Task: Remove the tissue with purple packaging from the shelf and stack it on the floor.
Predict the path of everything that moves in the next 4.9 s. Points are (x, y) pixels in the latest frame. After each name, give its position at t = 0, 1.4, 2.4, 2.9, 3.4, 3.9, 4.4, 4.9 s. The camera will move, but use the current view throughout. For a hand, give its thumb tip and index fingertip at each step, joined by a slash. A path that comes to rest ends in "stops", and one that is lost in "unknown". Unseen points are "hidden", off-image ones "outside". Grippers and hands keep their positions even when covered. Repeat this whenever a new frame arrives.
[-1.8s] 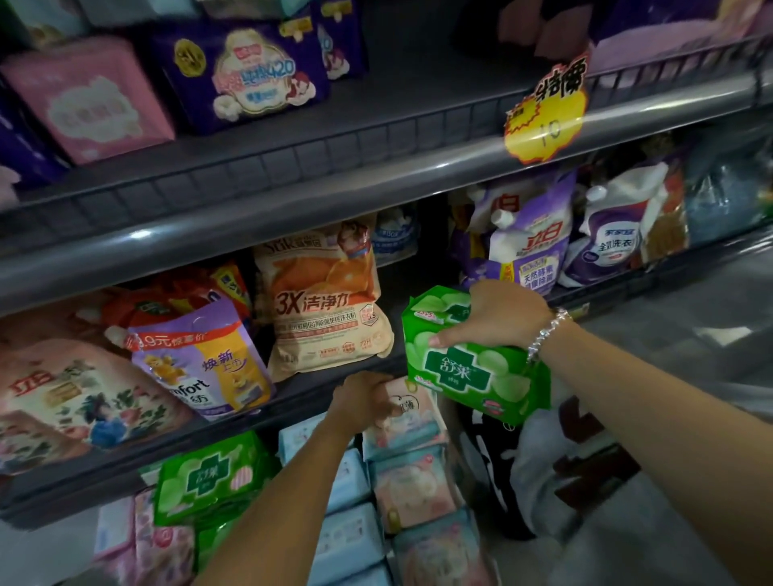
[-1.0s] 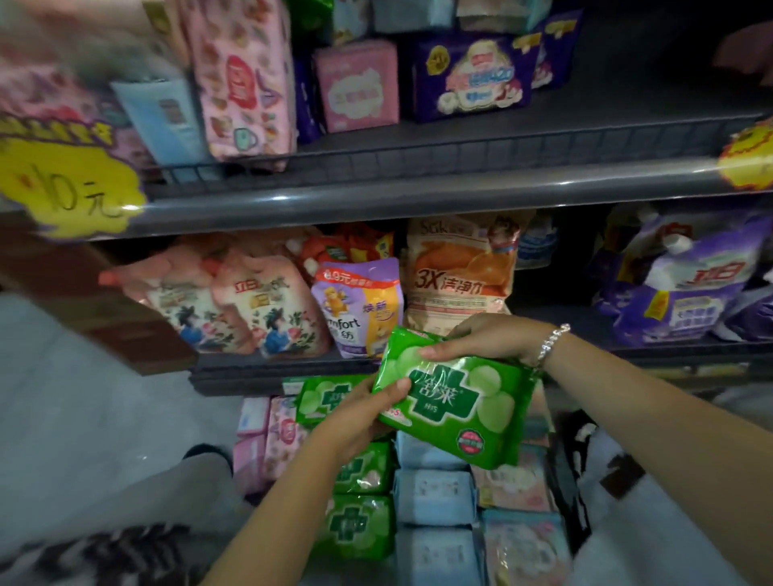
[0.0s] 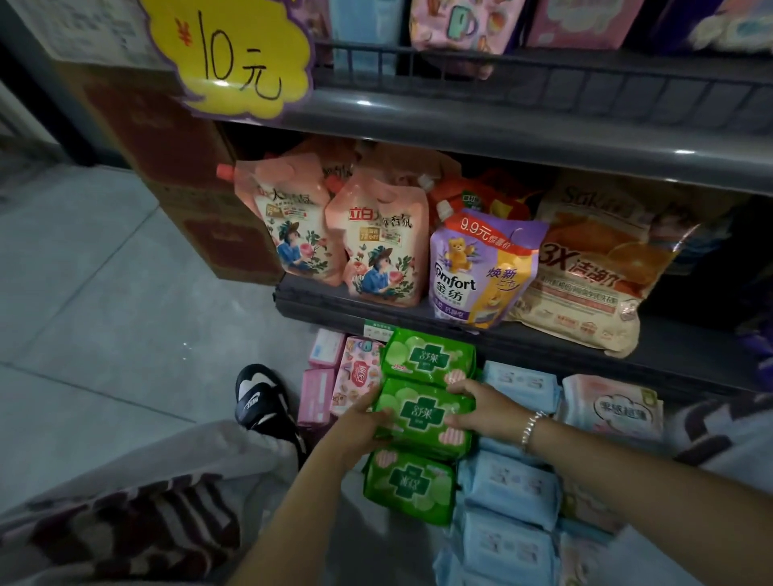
pink cartoon-patterned tissue pack: (465, 22) (465, 22) outside outside outside outside outside outside
left hand: (395, 418)/(393, 387) outside outside outside outside outside outside outside
right hand: (438, 423)/(443, 390) outside outside outside outside outside outside outside

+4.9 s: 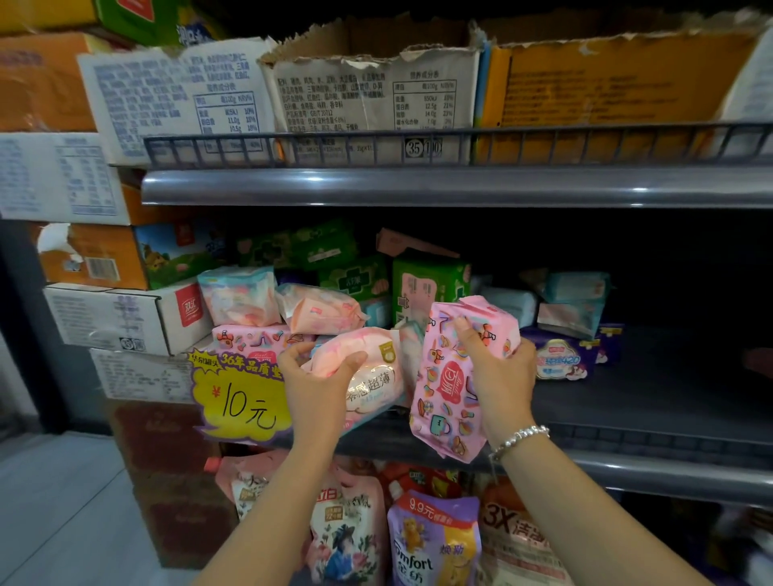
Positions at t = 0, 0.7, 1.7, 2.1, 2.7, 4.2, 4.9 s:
pink cartoon-patterned tissue pack: (460, 378) (436, 559) outside outside outside stops
pink and teal tissue pack: (359, 375) (323, 566) outside outside outside outside outside
left hand: (360, 350)/(312, 340) (352, 543)/(303, 482) outside outside outside outside outside
right hand: (459, 314)/(489, 335) (415, 454)/(408, 487) outside outside outside outside outside

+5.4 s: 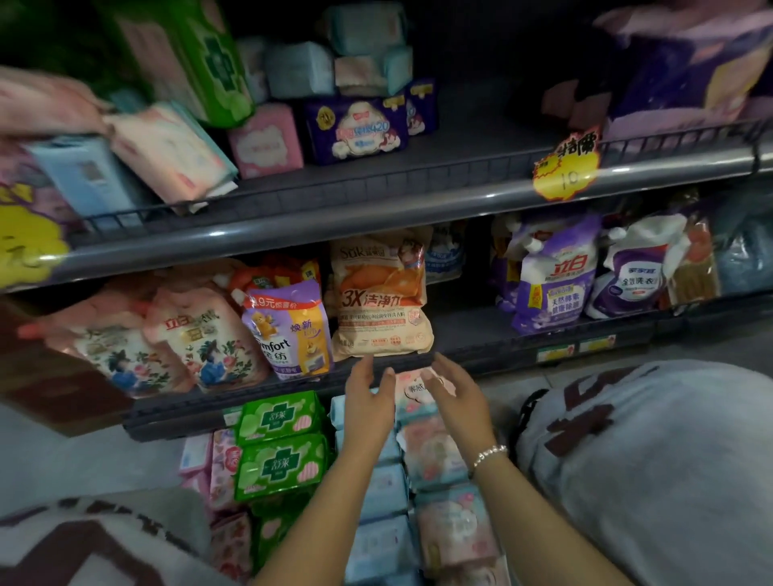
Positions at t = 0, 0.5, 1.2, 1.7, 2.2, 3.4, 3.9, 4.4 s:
pink and teal tissue pack: (173, 153) (173, 153) (187, 156) (162, 139) (149, 164) (117, 494) (109, 520) (151, 506)
green tissue pack with cross logo: (187, 63) (187, 63) (187, 63) (198, 75) (233, 104) (256, 522) (289, 530) (288, 527)
left hand: (388, 367)/(369, 350) (256, 219)/(248, 203) (182, 143)/(127, 149) (144, 122)/(109, 131) (94, 136)/(111, 154) (93, 469)/(92, 473) (88, 488)/(90, 505) (130, 480)/(123, 501)
right hand: (422, 373)/(432, 353) (308, 224)/(311, 193) (210, 113)/(243, 108) (156, 40)/(212, 25) (147, 1)/(240, 23) (175, 538)/(228, 453) outside/(261, 521) (210, 522)/(247, 465)

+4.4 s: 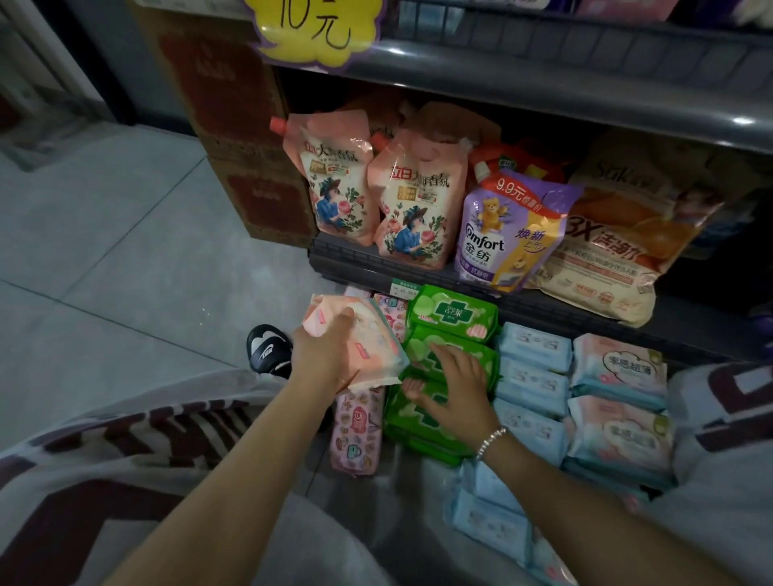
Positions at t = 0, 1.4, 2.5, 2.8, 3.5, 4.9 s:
pink and teal tissue pack: (358, 341) (611, 363) (606, 511) stops
left hand: (347, 309)/(327, 321) (630, 345)/(566, 330) (680, 362)/(662, 316) (670, 118)/(656, 73) outside outside
right hand: (406, 385)/(426, 346) (648, 360)/(632, 374) (719, 375)/(727, 336) (769, 126)/(761, 83) outside outside

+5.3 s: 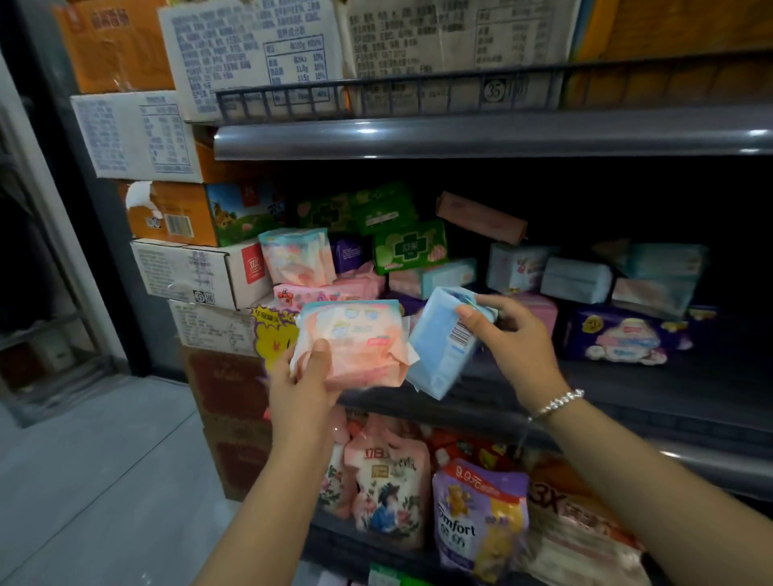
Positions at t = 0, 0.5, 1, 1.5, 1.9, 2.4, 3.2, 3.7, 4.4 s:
pink and teal tissue pack: (353, 344) (454, 543) outside outside outside outside outside outside outside
light blue tissue pack: (444, 342) outside outside outside outside hidden hidden outside outside
left hand: (320, 343)/(307, 338) (434, 520)/(416, 509) outside outside outside outside outside outside outside
right hand: (461, 306)/(470, 299) (563, 542)/(569, 549) outside outside outside outside outside outside outside

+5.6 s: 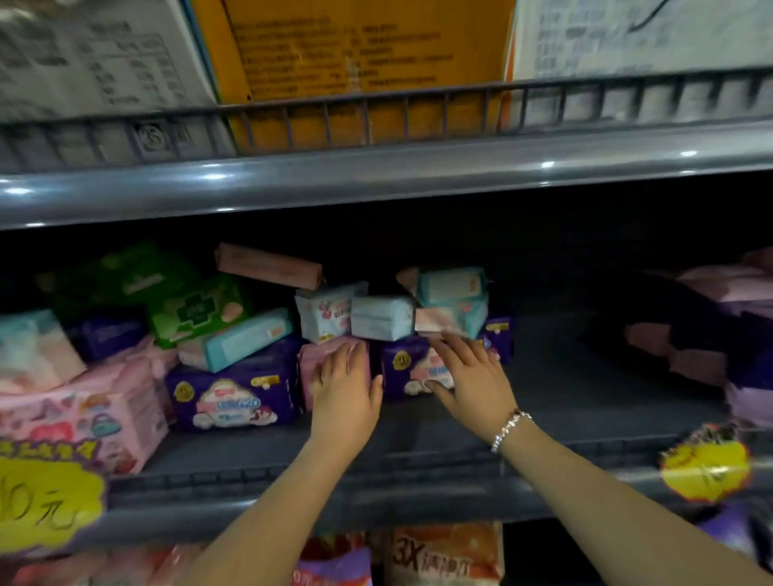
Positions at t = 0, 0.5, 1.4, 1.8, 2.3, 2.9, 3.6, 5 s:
light blue tissue pack: (382, 317) (391, 312) (389, 388) (386, 390) (327, 433) outside outside outside
pink and teal tissue pack: (449, 284) (441, 288) (431, 353) (433, 355) (402, 390) outside outside outside
left hand: (377, 369)/(355, 335) (414, 313)/(379, 289) (382, 386)/(352, 368) (390, 376)/(379, 374) (274, 427)/(329, 419) outside outside outside
right hand: (428, 395)/(436, 350) (431, 287)/(457, 253) (428, 361)/(455, 363) (435, 354)/(447, 363) (410, 383)/(444, 372) outside outside outside

